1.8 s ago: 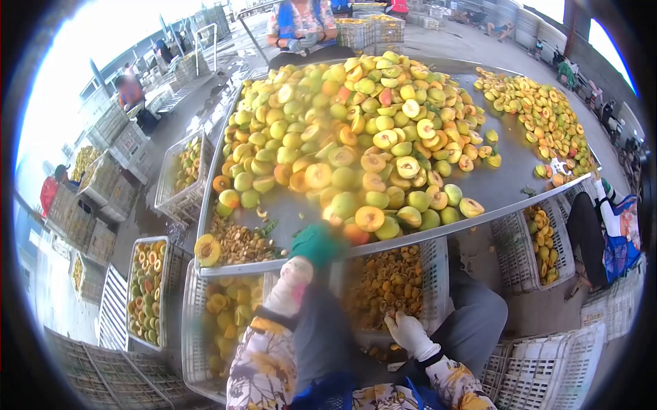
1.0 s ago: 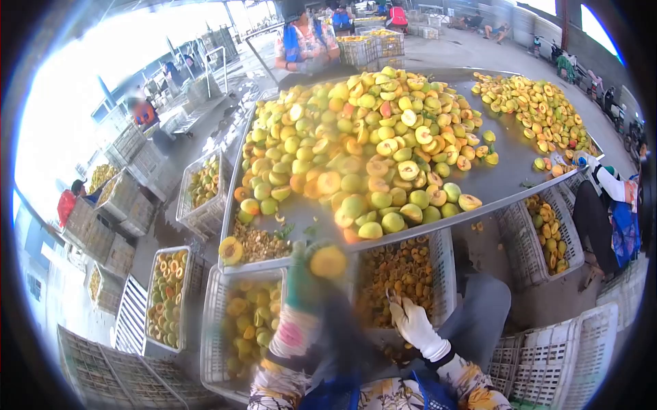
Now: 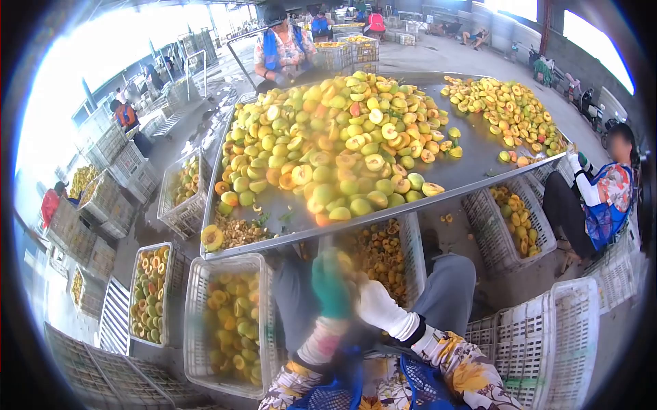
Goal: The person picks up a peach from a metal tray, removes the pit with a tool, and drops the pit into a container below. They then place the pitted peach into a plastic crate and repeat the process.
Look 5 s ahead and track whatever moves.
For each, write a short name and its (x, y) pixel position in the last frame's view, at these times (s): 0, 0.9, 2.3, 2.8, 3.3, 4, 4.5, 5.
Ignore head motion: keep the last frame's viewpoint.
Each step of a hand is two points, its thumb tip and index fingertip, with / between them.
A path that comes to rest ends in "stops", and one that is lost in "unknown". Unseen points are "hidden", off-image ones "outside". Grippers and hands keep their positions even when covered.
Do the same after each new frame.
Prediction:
pitting tool with wooden handle: (356, 281) (340, 294) (332, 261) (324, 269) (371, 278) (364, 274) (325, 263) (322, 275)
yellow-green peach half: (324, 193) (324, 193) (319, 255) (321, 262) hidden hidden hidden hidden
orange peach half: hidden hidden (313, 199) (313, 199) (313, 199) (290, 206) (306, 247) (310, 258)
left hand: (331, 256)/(338, 252) (332, 258)/(340, 258) (314, 244)/(318, 237) (312, 249)/(321, 248) (249, 269)/(244, 260) (288, 201)/(291, 200) (289, 243)/(304, 235) (305, 249)/(309, 247)
right hand: (347, 285)/(353, 283) (342, 283)/(341, 306) (329, 267)/(335, 267) (319, 267)/(323, 284) (364, 287)/(373, 286) (360, 276)/(365, 276) (321, 269)/(329, 271) (318, 274)/(327, 288)

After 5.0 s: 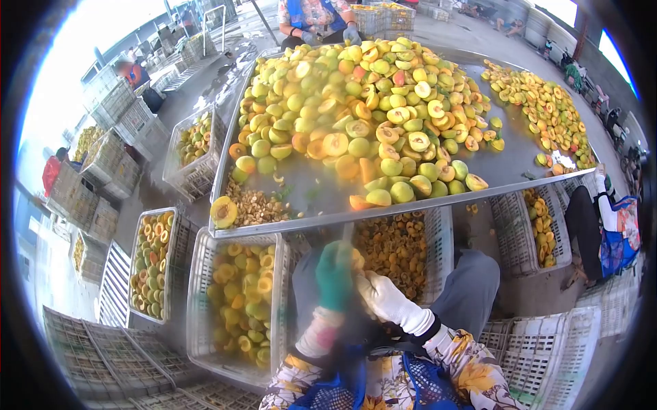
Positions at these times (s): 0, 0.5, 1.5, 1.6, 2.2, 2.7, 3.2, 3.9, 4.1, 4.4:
pitting tool with wooden handle: (360, 276) (357, 285) (386, 285) (393, 284) (372, 265) (360, 287) (407, 288) hidden hidden hidden
red-blushed peach half: (358, 202) (358, 202) (352, 202) (336, 192) (354, 251) (360, 267) (310, 275) (255, 280) stops
yellow-green peach half: (378, 198) (378, 198) (378, 198) (378, 198) (378, 198) (378, 198) (378, 198) (347, 195) (336, 189) (345, 199)
left hand: (346, 246)/(349, 243) (348, 251)/(355, 252) (350, 184)/(348, 184) (330, 177)/(334, 177) (347, 243)/(351, 233) (355, 251)/(364, 253) (268, 254)/(258, 243) (366, 201)/(345, 193) (329, 178)/(329, 179) (319, 182)/(335, 190)
right hand: (357, 277)/(364, 291) (357, 276)/(356, 300) (385, 288)/(392, 289) (390, 285)/(395, 288) (368, 273)/(373, 276) (359, 282)/(360, 304) (404, 292)/(409, 293) (326, 347)/(316, 334) (323, 349)/(313, 337) (326, 343)/(317, 332)

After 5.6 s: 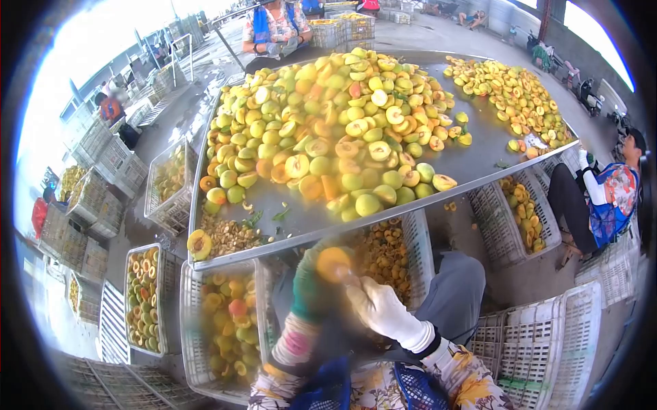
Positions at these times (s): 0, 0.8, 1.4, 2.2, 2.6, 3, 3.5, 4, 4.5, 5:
pitting tool with wooden handle: (348, 278) (342, 283) (342, 300) (382, 284) (382, 282) (349, 285) (343, 290) (342, 290) (337, 305) (366, 295)
yellow-green peach half: (333, 263) (332, 270) (335, 281) hidden hidden hidden hidden hidden hidden hidden
orange-yellow peach half: (311, 187) (311, 187) (311, 187) (308, 184) (292, 215) (329, 273) (335, 278) (338, 279) (338, 283) hidden
left hand: (301, 247)/(334, 242) (327, 265)/(330, 254) (328, 270)/(339, 264) (315, 186)/(301, 175) (285, 199)/(296, 197) (304, 256)/(331, 252) (326, 264)/(330, 262) (333, 262)/(335, 259) (327, 265)/(337, 266) (242, 296)/(235, 286)
right hand: (352, 291)/(354, 291) (340, 290)/(347, 294) (347, 288)/(341, 313) (380, 285)/(386, 287) (379, 287)/(384, 289) (346, 293)/(353, 291) (341, 296)/(346, 299) (337, 283)/(340, 305) (336, 292)/(337, 315) (361, 300)/(370, 298)

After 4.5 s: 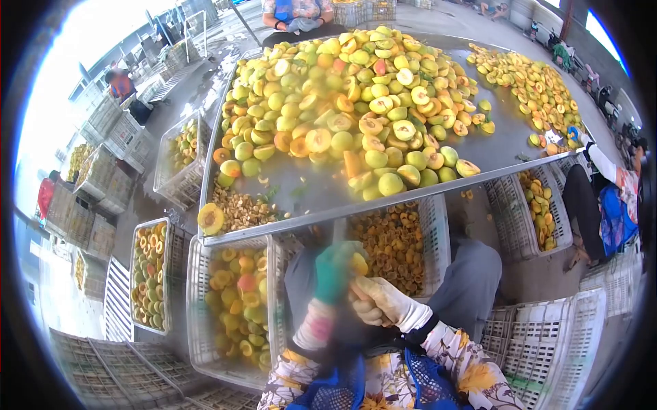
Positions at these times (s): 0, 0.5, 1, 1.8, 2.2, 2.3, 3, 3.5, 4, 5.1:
pitting tool with wooden handle: (358, 289) (384, 279) (398, 261) (399, 263) (368, 278) (368, 276) (360, 283) (349, 285) (392, 270) (365, 275)
yellow peach half: (318, 140) (318, 140) (318, 129) (314, 260) (354, 267) (353, 267) (352, 269) (350, 263) hidden hidden
small pale yellow peach half: hidden hidden hidden (327, 193) (327, 193) (327, 193) (327, 193) (327, 193) (327, 193) (354, 259)
left hand: (349, 245)/(360, 247) (255, 275)/(247, 263) (326, 137)/(315, 120) (290, 241)/(316, 241) (327, 255)/(348, 247) (326, 256)/(348, 248) (343, 256)/(345, 250) (330, 253)/(338, 250) (313, 205)/(307, 190) (344, 244)/(357, 245)
right hand: (359, 274)/(357, 299) (379, 284)/(388, 282) (397, 264)/(405, 270) (398, 260)/(396, 278) (367, 290)/(379, 291) (366, 288)/(380, 290) (351, 285)/(357, 302) (359, 276)/(350, 301) (391, 276)/(398, 275) (363, 281)/(369, 281)

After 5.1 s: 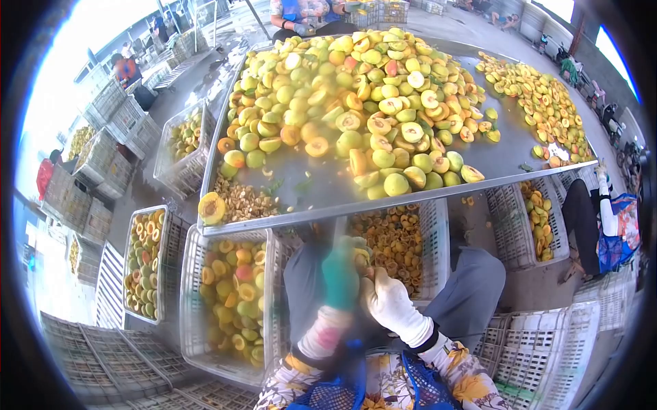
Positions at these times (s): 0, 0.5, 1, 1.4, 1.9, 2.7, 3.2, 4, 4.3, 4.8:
pitting tool with wooden handle: (369, 274) (363, 281) (390, 268) (392, 265) (376, 275) (381, 284) (391, 276) (373, 265) (373, 272) (367, 267)
small pale yellow peach half: (358, 257) (321, 249) hidden hidden hidden hidden hidden hidden hidden hidden
orange-yellow peach half: (317, 147) (317, 147) (316, 144) (325, 172) (363, 263) (301, 255) hidden hidden hidden hidden
orange peach half: (358, 162) (358, 162) (358, 162) (358, 162) (358, 162) (358, 162) (357, 153) (357, 252) (364, 254) (357, 253)
left hand: (350, 241)/(362, 243) (302, 231)/(320, 233) (319, 146)/(309, 144) (335, 170)/(332, 159) (351, 246)/(357, 241) (285, 242)/(290, 236) (354, 157)/(365, 145) (338, 237)/(357, 232) (347, 249)/(350, 238) (347, 252)/(347, 241)
right hand: (366, 279)/(372, 280) (372, 270)/(360, 292) (387, 271)/(395, 271) (389, 269)/(393, 264) (373, 283)/(380, 285) (390, 279)/(375, 288) (388, 279)/(395, 278) (371, 277)/(381, 277) (370, 279)/(379, 281) (364, 273)/(367, 278)

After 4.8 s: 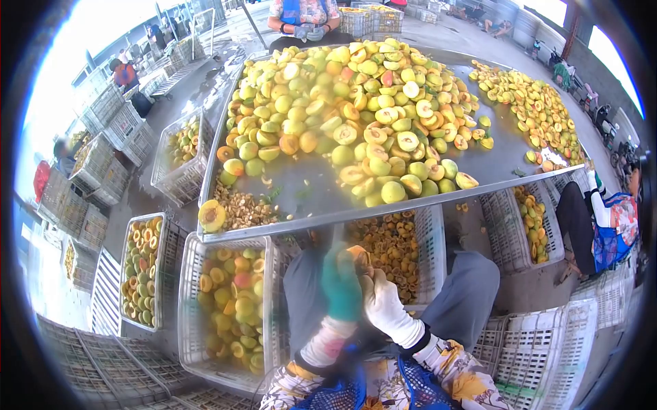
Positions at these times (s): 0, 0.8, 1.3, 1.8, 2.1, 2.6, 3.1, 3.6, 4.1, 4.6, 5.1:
pitting tool with wooden handle: (368, 272) (364, 288) (387, 282) (397, 278) (397, 266) (362, 286) (361, 295) (393, 281) (399, 289) (417, 279) (405, 294)
orange peach half: (357, 258) (336, 252) hidden hidden hidden hidden hidden hidden hidden hidden hidden
yellow peach half: (352, 175) (352, 175) (352, 175) (338, 191) (329, 249) (348, 275) (357, 272) hidden hidden hidden hidden
yellow peach half: hidden hidden (362, 191) (362, 191) (362, 191) (362, 191) (362, 191) (362, 191) (362, 191) (390, 295) (335, 309)
left hand: (349, 256)/(348, 247) (317, 240)/(333, 236) (339, 199)/(339, 184) (341, 188)/(330, 175) (304, 230)/(329, 228) (341, 267)/(340, 257) (344, 260)/(354, 258) (330, 218)/(323, 200) (368, 187)/(361, 182) (384, 281)/(393, 272) (300, 294)/(338, 294)
right hand: (365, 277)/(367, 282) (371, 281)/(364, 303) (386, 287)/(396, 287) (395, 284)/(399, 281) (397, 274)/(398, 281) (359, 294)/(365, 300) (367, 279)/(359, 308) (391, 284)/(399, 288) (397, 290)/(403, 296) (409, 290)/(408, 284) (403, 299)/(404, 296)

